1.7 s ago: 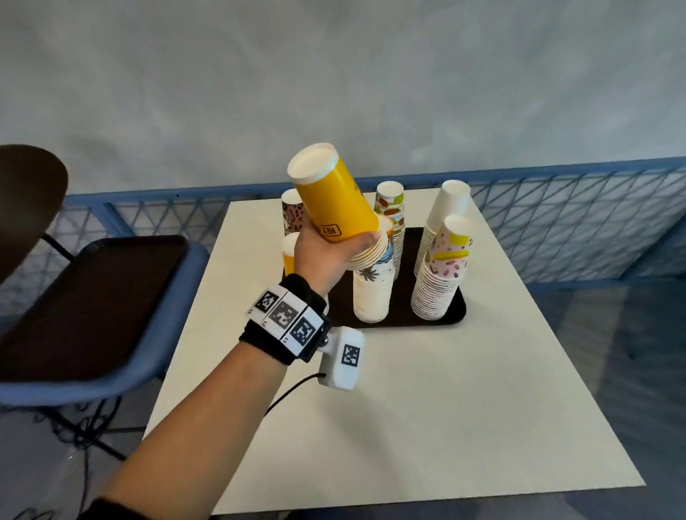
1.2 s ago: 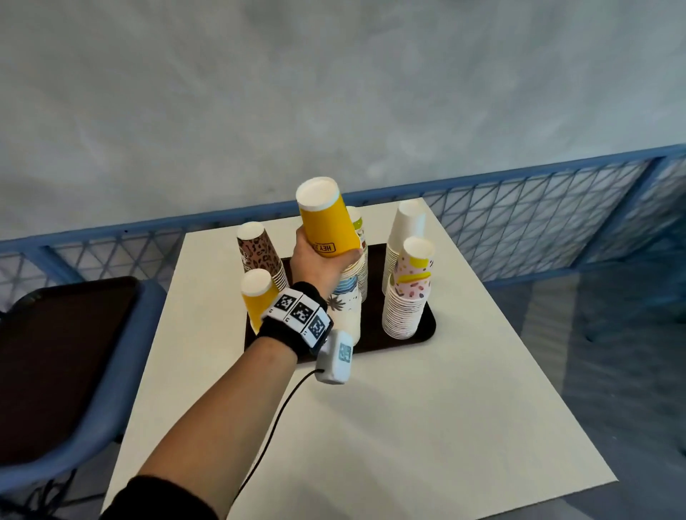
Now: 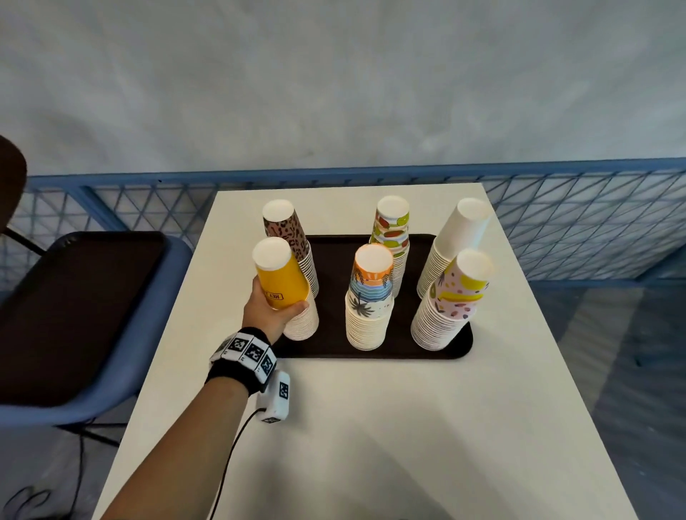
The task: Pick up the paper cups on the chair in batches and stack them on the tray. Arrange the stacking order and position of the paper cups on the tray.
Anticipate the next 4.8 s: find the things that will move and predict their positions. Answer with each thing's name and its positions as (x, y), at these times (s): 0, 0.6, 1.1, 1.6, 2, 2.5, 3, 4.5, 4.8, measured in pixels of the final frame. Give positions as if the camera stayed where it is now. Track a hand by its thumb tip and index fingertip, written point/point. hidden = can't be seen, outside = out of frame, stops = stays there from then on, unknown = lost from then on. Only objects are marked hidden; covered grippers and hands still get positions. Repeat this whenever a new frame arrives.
stack of beach-print paper cups: (370, 296) (357, 276) (345, 257) (341, 253) stops
stack of pink and yellow patterned paper cups: (452, 299) (452, 299) (443, 296) (434, 300) stops
stack of green and red patterned paper cups: (391, 238) (391, 238) (391, 238) (391, 238) (391, 238) (387, 247) (394, 237) (400, 212) (406, 196)
stack of white paper cups: (456, 240) (456, 240) (456, 240) (456, 240) (456, 240) (455, 243) (447, 238) (441, 207) (443, 207)

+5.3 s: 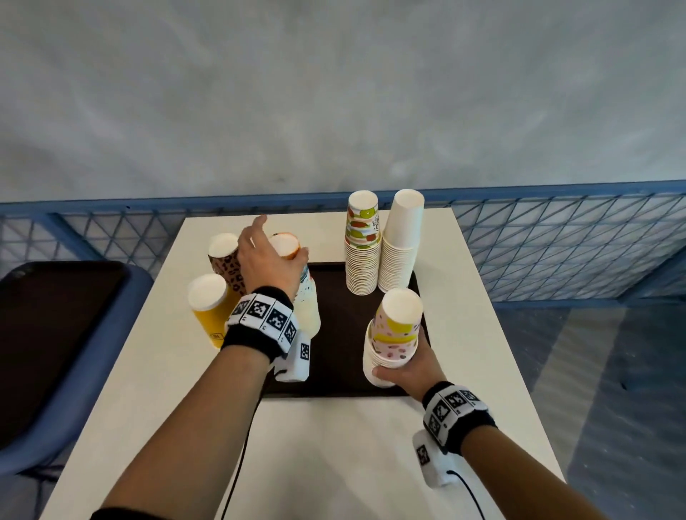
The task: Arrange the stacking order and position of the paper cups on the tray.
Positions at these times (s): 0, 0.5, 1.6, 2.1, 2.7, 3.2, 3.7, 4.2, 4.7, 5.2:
stack of yellow paper cups: (218, 314) (218, 314) (274, 332) (337, 334) stops
stack of beach-print paper cups: (297, 283) (354, 279) (350, 276) (350, 276) (350, 276) (350, 276) (350, 276) (349, 276) (289, 282) (254, 277)
stack of pink and yellow patterned paper cups: (392, 338) (404, 305) (399, 309) (399, 309) (395, 302) (391, 272) (390, 270) (383, 268) (347, 265) (341, 274)
stack of leopard-print paper cups: (228, 265) (228, 265) (228, 265) (232, 281) (255, 276) (315, 248) (323, 240) (318, 236) stops
left hand: (304, 249)/(266, 219) (371, 263)/(341, 234) (289, 320)/(258, 293) (257, 307)/(215, 291) (275, 280)/(245, 264) (329, 259)/(307, 239) (331, 263)/(306, 236) (347, 310)/(344, 269) (298, 303)/(286, 275) (277, 307)/(247, 268)
right hand: (375, 377)/(394, 323) (384, 333)/(410, 303) (310, 378)/(330, 333) (322, 365)/(350, 320) (387, 334)/(418, 303) (382, 313)/(407, 285) (380, 312)/(405, 285) (371, 311)/(398, 283) (351, 318)/(369, 282) (329, 387)/(356, 328)

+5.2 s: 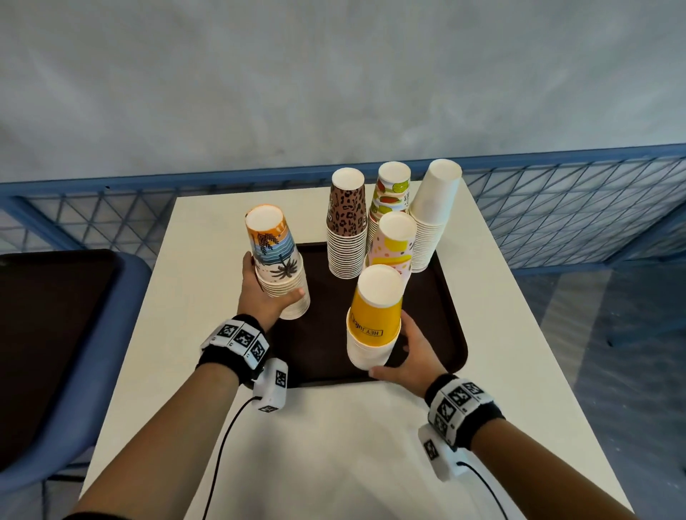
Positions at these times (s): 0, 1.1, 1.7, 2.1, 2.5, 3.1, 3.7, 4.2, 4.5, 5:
stack of yellow paper cups: (375, 318) (439, 268) (442, 257) stops
stack of beach-print paper cups: (278, 262) (279, 261) (279, 261) (270, 243) (268, 238) (259, 228) (259, 228) (259, 228) (259, 228) (263, 236)
stack of pink and yellow patterned paper cups: (391, 247) (391, 247) (375, 261) (341, 250) (310, 246) (304, 239) (307, 236) (309, 238) (310, 242) (305, 243)
stack of leopard-print paper cups: (346, 222) (346, 222) (346, 222) (346, 222) (346, 222) (346, 222) (339, 207) (347, 212) (347, 219) (347, 219)
left hand: (305, 293)/(268, 252) (297, 275)/(265, 251) (297, 275)/(266, 250) (289, 257)/(260, 233) (285, 254)/(257, 229) (334, 254)/(288, 216) (337, 242)/(307, 203) (337, 244)/(305, 202) (326, 247)/(298, 208) (285, 244)/(242, 203)
right hand: (369, 374)/(390, 311) (415, 298)/(449, 279) (359, 296)/(394, 282) (329, 292)/(360, 268) (304, 294)/(338, 268) (346, 198)/(364, 176) (321, 211)/(350, 178) (333, 213)/(362, 180) (337, 259)/(353, 229) (309, 280)/(333, 271)

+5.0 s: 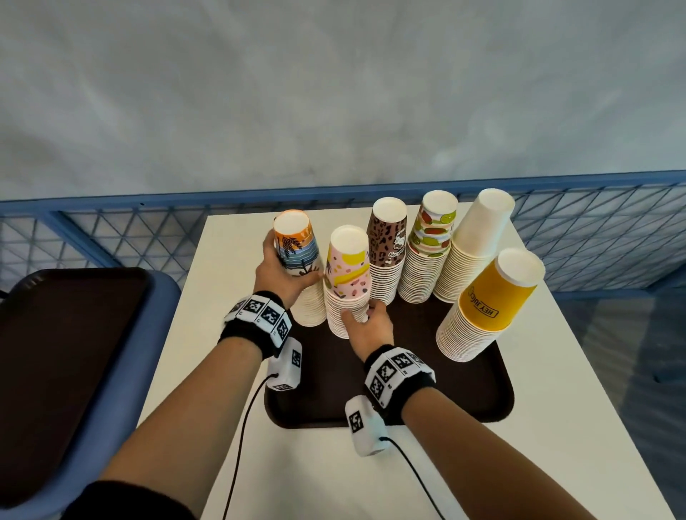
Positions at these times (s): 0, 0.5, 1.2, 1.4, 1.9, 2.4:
stack of beach-print paper cups: (299, 266) (290, 263) (282, 236) (282, 236) (282, 236) (294, 263)
stack of pink and yellow patterned paper cups: (348, 281) (340, 266) (347, 269) (347, 264) (347, 254) (333, 257)
stack of leopard-print paper cups: (386, 250) (386, 250) (378, 257) (379, 254) (379, 252) (388, 227)
left hand: (321, 275)/(278, 231) (311, 273)/(277, 242) (344, 265)/(354, 211) (342, 258)/(353, 216) (346, 250)/(355, 200) (309, 257)/(275, 205)
right hand: (343, 312)/(367, 301) (338, 302)/(359, 289) (377, 223)/(379, 192) (386, 227)/(377, 198) (386, 233)/(377, 199) (327, 230)/(323, 198)

